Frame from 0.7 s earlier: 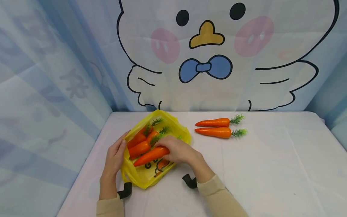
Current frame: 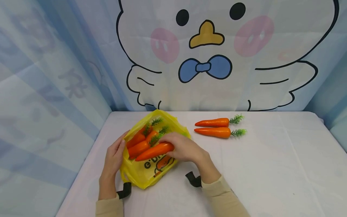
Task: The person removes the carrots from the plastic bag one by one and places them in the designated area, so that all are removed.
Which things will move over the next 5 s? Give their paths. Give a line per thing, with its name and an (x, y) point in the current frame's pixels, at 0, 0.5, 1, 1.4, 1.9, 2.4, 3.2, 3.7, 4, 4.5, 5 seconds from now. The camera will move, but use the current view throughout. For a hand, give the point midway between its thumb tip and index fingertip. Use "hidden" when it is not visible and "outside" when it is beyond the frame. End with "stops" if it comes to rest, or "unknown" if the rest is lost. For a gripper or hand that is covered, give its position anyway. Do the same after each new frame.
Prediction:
orange toy carrot: (156, 151) (164, 145) (170, 140) (172, 139) (178, 135) (186, 137) (209, 139) (214, 139) stops
right hand: (164, 148) (172, 142) (177, 140) (179, 138) (185, 135) (194, 136) (216, 138) (219, 138) (218, 140) (220, 140) (221, 140)

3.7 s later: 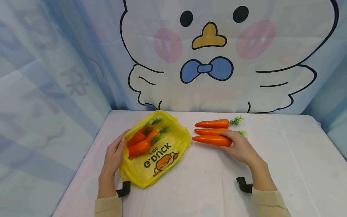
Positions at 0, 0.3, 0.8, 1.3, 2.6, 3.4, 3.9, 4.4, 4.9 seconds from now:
right hand: (219, 139) (217, 141) (220, 141) (221, 141) (219, 135) (205, 131) (194, 132) (179, 133) (165, 136)

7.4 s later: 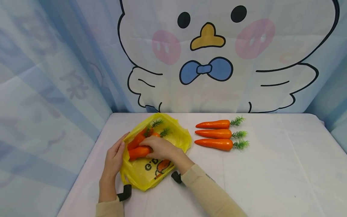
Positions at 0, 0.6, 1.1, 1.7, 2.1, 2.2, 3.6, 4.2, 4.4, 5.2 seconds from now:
orange toy carrot: (139, 153) (139, 153) (139, 153) (141, 152) (147, 150) (148, 150) (178, 147) (194, 146) (200, 147) (214, 150)
right hand: (144, 151) (141, 152) (142, 152) (147, 150) (153, 149) (154, 149) (185, 148) (201, 147) (207, 149) (221, 152)

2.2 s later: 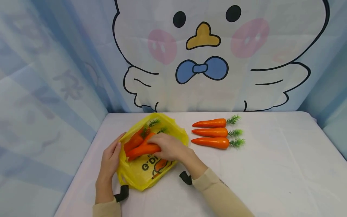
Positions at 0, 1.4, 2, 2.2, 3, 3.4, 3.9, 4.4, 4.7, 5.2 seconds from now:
orange toy carrot: (145, 150) (175, 146) (191, 145) (196, 146) (210, 149) (213, 149) (213, 150) (213, 150) (214, 150) (215, 152)
right hand: (151, 149) (182, 147) (198, 146) (204, 148) (218, 150) (219, 149) (220, 150) (222, 151) (223, 150) (223, 147)

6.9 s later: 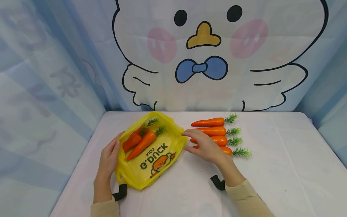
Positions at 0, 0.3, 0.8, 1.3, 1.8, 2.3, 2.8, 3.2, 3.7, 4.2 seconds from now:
right hand: (184, 142) (177, 143) (166, 144) (160, 143) (154, 142) (150, 141) (149, 140) (149, 140) (149, 140) (150, 143)

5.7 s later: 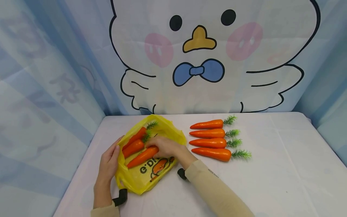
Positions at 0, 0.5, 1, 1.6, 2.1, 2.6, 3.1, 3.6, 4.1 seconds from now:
orange toy carrot: (144, 157) (145, 156) (147, 153) (152, 150) (164, 144) (179, 139) (194, 136) (205, 135) (217, 130)
right hand: (150, 151) (152, 151) (154, 150) (159, 146) (172, 142) (186, 138) (198, 135) (210, 134) (223, 130)

